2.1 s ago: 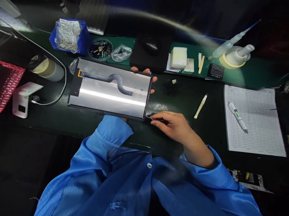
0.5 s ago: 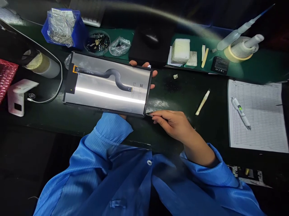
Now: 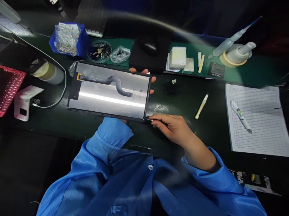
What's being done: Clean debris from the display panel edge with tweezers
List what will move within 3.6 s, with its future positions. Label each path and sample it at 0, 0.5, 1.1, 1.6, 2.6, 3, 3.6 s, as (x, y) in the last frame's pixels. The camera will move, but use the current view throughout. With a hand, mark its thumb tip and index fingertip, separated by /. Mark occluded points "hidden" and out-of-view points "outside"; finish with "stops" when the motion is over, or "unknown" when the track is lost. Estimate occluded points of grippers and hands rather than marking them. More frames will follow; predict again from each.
display panel with flex cable: (110, 91) (110, 91) (108, 90) (107, 91) (101, 94) (101, 96) (113, 94)
metal tweezers: (158, 121) (158, 122) (158, 122) (159, 122) (159, 120) (160, 120) (168, 112)
left hand: (119, 73)/(135, 71) (120, 72)/(134, 71) (116, 72)/(133, 70) (116, 72)/(132, 70) (114, 70)/(126, 69) (112, 71)/(123, 67) (131, 74)/(146, 64)
right hand: (152, 123)/(148, 120) (152, 123)/(147, 120) (151, 124)/(148, 120) (151, 124)/(149, 120) (152, 122)/(150, 119) (152, 122)/(150, 117) (163, 113)/(157, 111)

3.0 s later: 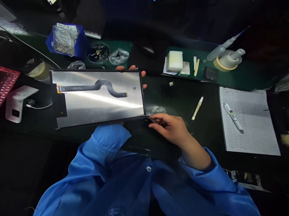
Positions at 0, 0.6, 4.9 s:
display panel with flex cable: (99, 97) (111, 95) hidden
metal tweezers: (158, 121) (166, 114) (174, 108)
left hand: (111, 72)/(122, 69) (130, 76)/(145, 67) unknown
right hand: (150, 123)/(148, 118) (160, 114)/(155, 113) (169, 108)/(164, 106)

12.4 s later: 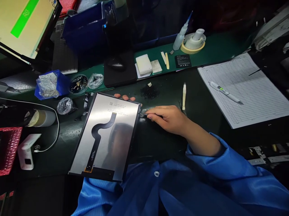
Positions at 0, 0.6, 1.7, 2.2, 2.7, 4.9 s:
long cream scraper stick: (184, 97) (184, 97) (184, 97) (184, 97) (184, 97) (185, 112)
right hand: (149, 117)/(144, 116) (148, 117)/(145, 118) (148, 118)/(146, 120) (147, 119)/(144, 118) (147, 120)/(144, 118) (180, 109)/(179, 106)

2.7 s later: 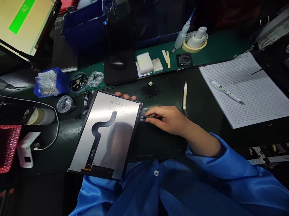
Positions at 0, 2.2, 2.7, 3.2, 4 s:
display panel with flex cable: (107, 133) hidden (94, 132) (95, 134) (96, 134)
metal tweezers: (154, 116) hidden (146, 118) stops
long cream scraper stick: (185, 95) (186, 111) (167, 116) (172, 116) (170, 117)
right hand: (147, 119)/(144, 116) (180, 108)/(179, 105) (158, 121)/(159, 122) (158, 121)/(158, 121) (157, 122)/(156, 122)

